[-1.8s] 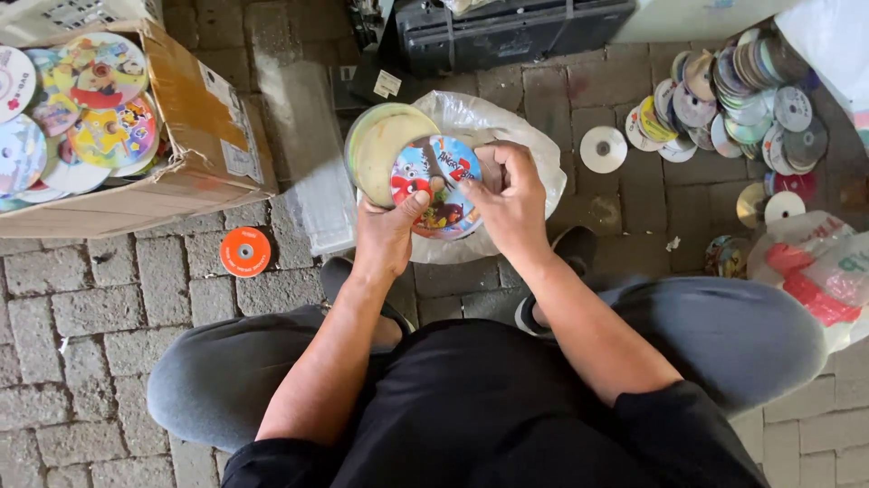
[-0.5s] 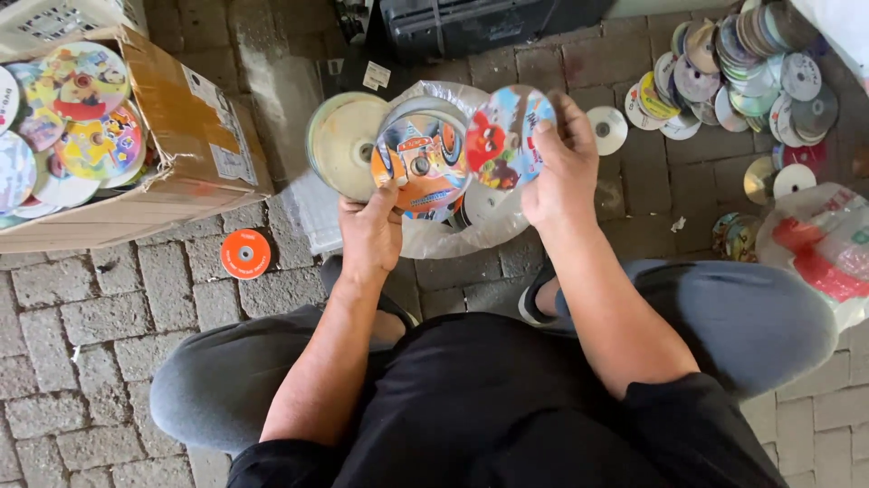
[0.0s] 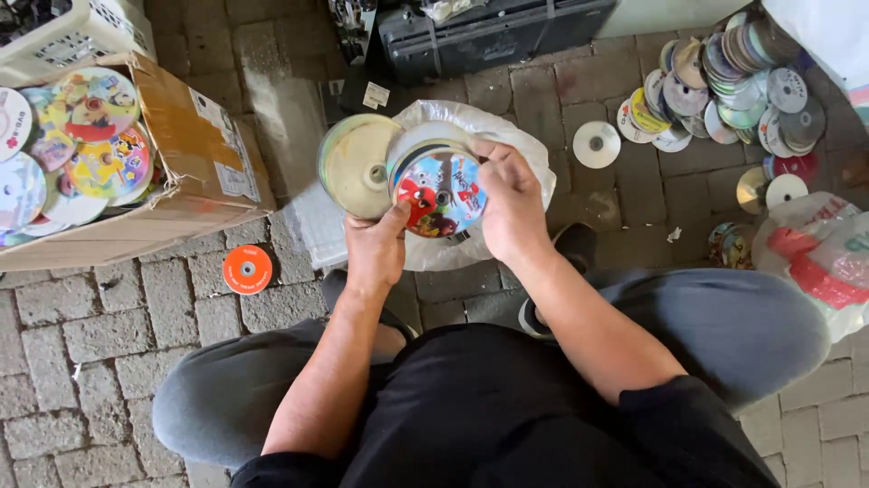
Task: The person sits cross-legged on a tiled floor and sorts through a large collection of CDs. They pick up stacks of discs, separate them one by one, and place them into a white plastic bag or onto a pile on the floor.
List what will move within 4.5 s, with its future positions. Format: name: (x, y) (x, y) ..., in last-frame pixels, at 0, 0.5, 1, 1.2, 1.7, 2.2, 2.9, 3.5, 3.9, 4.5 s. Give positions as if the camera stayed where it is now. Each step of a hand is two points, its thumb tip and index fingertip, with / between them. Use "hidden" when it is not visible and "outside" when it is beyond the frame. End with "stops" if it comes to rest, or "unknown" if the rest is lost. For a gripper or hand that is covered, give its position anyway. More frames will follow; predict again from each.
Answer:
blue and red Angry Birds disc: (443, 195) (458, 212) (458, 209) (456, 215) (445, 204) (419, 190) (424, 167) hidden hidden hidden
stack of yellowish discs: (369, 167) (388, 169) (391, 170) (387, 171) (377, 165) (361, 163) (343, 162) (362, 164) (394, 171) (414, 172)
bunch of discs with dark blue top: (434, 146) (458, 157) (472, 149) (472, 153) (470, 146) (470, 175) (462, 177) (472, 232) stops
left hand: (414, 200)/(386, 175) (432, 207)/(407, 173) (429, 205)/(405, 175) (425, 208)/(400, 175) (412, 199)/(387, 173) (404, 191)/(374, 166) (369, 190)/(349, 168) (372, 190)/(363, 168) (353, 188)/(393, 166) (381, 191)/(400, 176)
right hand: (479, 163)/(478, 148) (477, 156)/(477, 166) (502, 147)/(503, 161) (500, 149)/(502, 163) (496, 152)/(491, 160) (499, 155)/(504, 154) (493, 150)/(500, 147) (479, 182)/(468, 181) (467, 190)/(463, 192) (452, 187)/(454, 168)

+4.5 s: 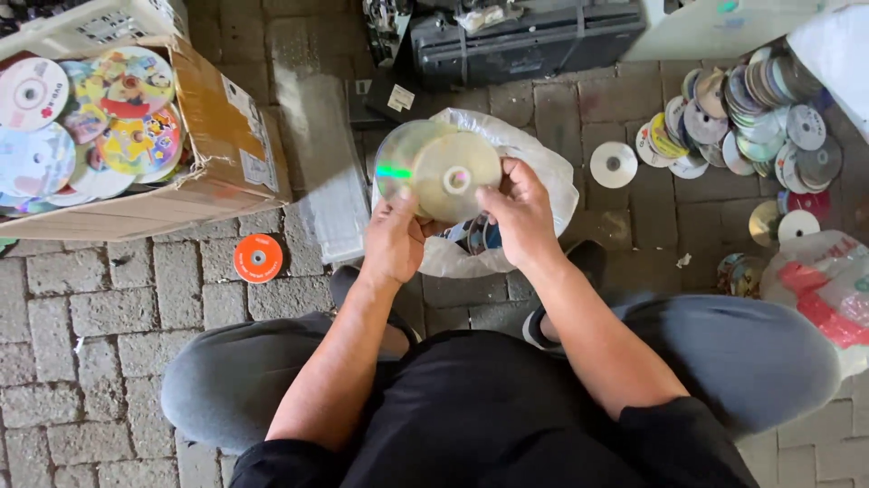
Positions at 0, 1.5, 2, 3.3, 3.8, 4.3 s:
stack of yellowish discs: (441, 172) (441, 167) (434, 167) (427, 162) (504, 205) (514, 177)
left hand: (407, 188)/(426, 175) (394, 183)/(405, 176) (389, 186)/(403, 172) (433, 201)/(436, 175) (486, 206)/(509, 204) (467, 203)/(492, 175)
right hand: (478, 190)/(481, 172) (482, 184)/(491, 171) (484, 190)/(493, 172) (539, 172)/(559, 134) (566, 174)/(564, 163) (572, 183)/(570, 170)

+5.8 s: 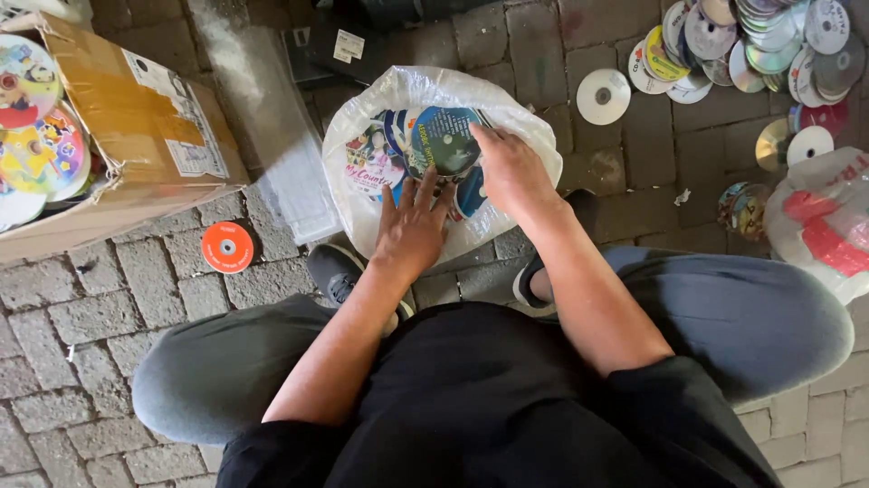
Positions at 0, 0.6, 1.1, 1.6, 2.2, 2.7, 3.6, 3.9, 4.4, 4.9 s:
blue-green Aerobic Rhythm disc: (447, 140) (445, 139) (436, 150) (442, 144) (462, 208) (462, 210) (461, 210) (460, 207) (462, 206) (495, 177)
left hand: (445, 231)/(451, 187) (443, 233)/(448, 188) (442, 233)/(444, 191) (439, 227)/(442, 197) (435, 238)/(429, 183) (434, 236)/(432, 181) (430, 233)/(438, 181) (420, 230)/(434, 186) (418, 220)/(436, 191) (369, 148)/(374, 133)
right hand: (489, 158)/(475, 126) (482, 156)/(477, 113) (466, 158)/(472, 137) (475, 145)/(472, 134) (469, 163)/(464, 135) (468, 164)/(464, 133) (465, 166)/(461, 135) (464, 163)/(463, 135) (467, 161)/(465, 133) (504, 140)/(495, 115)

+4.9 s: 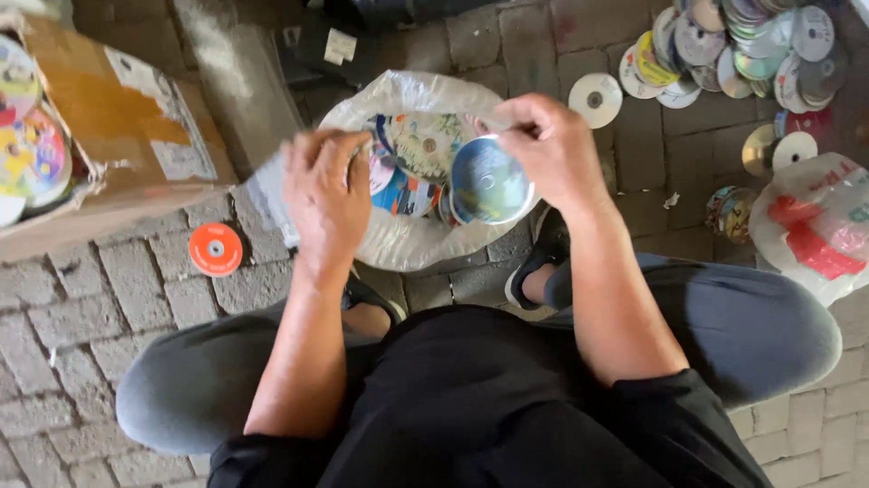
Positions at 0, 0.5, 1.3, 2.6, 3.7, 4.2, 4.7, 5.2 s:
blue-green Aerobic Rhythm disc: (492, 180) (431, 170) (366, 160) hidden hidden hidden hidden hidden
white plastic bag of discs: (428, 171) (417, 167) (444, 172) (441, 155) (410, 141) (380, 159) stops
left hand: (363, 149)/(368, 135) (341, 180)/(342, 135) (335, 195)/(341, 136) (364, 208)/(331, 244) (321, 237)/(300, 243) (210, 271)/(193, 233) (435, 273)/(458, 237) (632, 181)/(653, 148)
right hand: (501, 142)/(492, 117) (469, 141)/(464, 121) (438, 158)/(451, 124) (480, 163)/(504, 100) (513, 154)/(531, 92) outside (708, 156)/(703, 138) (664, 135)/(659, 112)

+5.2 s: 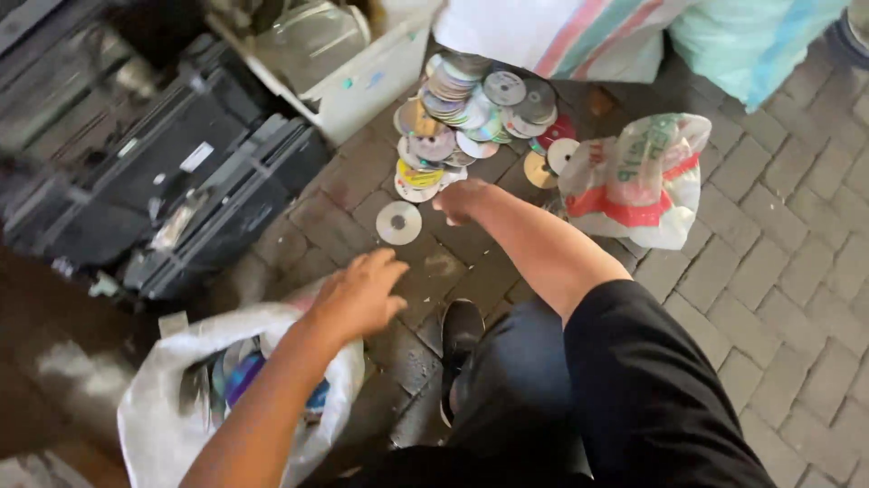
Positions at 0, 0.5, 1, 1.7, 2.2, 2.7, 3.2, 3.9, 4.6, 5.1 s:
stack of mixed discs with silver top: (452, 88) (452, 88) (452, 88) (456, 81) (464, 85) (421, 112) (423, 147) (419, 162) (428, 196) (435, 253)
left hand: (401, 305)/(403, 270) (388, 236)/(360, 212) (391, 265)/(359, 219) (394, 273)/(361, 221) (393, 273)/(361, 223) (395, 275)/(363, 224) (391, 269)/(360, 222) (393, 272)/(362, 221) (390, 269)/(359, 219) (393, 258)/(362, 219)
right hand: (450, 222)/(437, 208) (469, 166)/(468, 146) (457, 130)/(444, 82) (447, 78)/(426, 59) (459, 58)/(441, 43) (423, 86)/(412, 70) (415, 124)/(399, 111) (403, 137)/(380, 100) (428, 169)/(398, 133) (456, 200)/(458, 198)

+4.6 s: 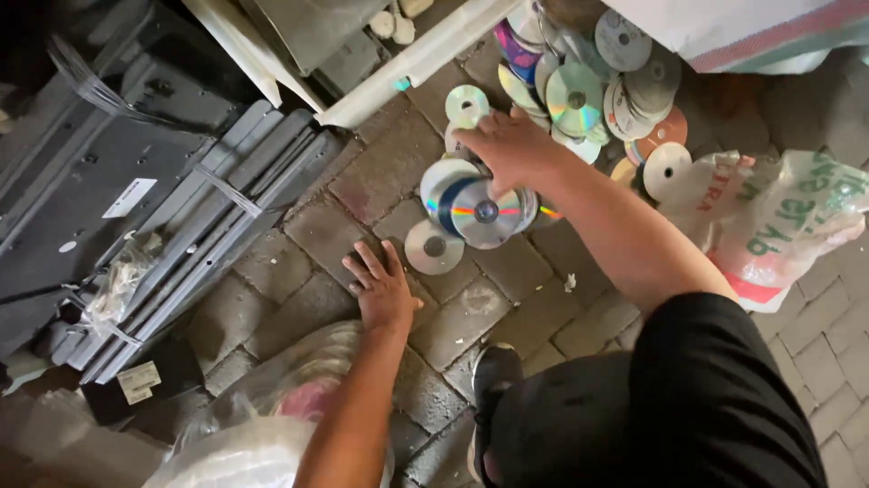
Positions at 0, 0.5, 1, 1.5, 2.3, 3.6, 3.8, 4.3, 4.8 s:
plastic bag with red and green print: (760, 224) (760, 224) (760, 224) (760, 224) (760, 224) outside outside stops
stack of mixed discs with silver top: (475, 206) (481, 292) (485, 301) (480, 301) (477, 359) (465, 343) stops
small stack of colourful discs: hidden hidden (660, 267) (660, 267) (660, 267) (660, 267) (660, 267) (642, 265) (605, 255)
pair of white CD-R discs: hidden hidden hidden hidden hidden (696, 223) (696, 223) (666, 249) (565, 290)
left hand: (420, 305)/(383, 242) (427, 301)/(389, 246) (458, 315)/(416, 277) (475, 290)/(435, 242) (481, 363)/(453, 312) (459, 366)/(432, 343) (461, 363)/(434, 347) (466, 363)/(430, 333) (469, 363)/(431, 332)
right hand: (492, 196)/(456, 134) (526, 248)/(529, 244) (577, 247)/(576, 235) (502, 293)/(524, 258) (521, 314)/(520, 284) (722, 244)/(753, 229) (695, 241)/(719, 220) (636, 268)/(662, 243) (598, 260)/(631, 231)

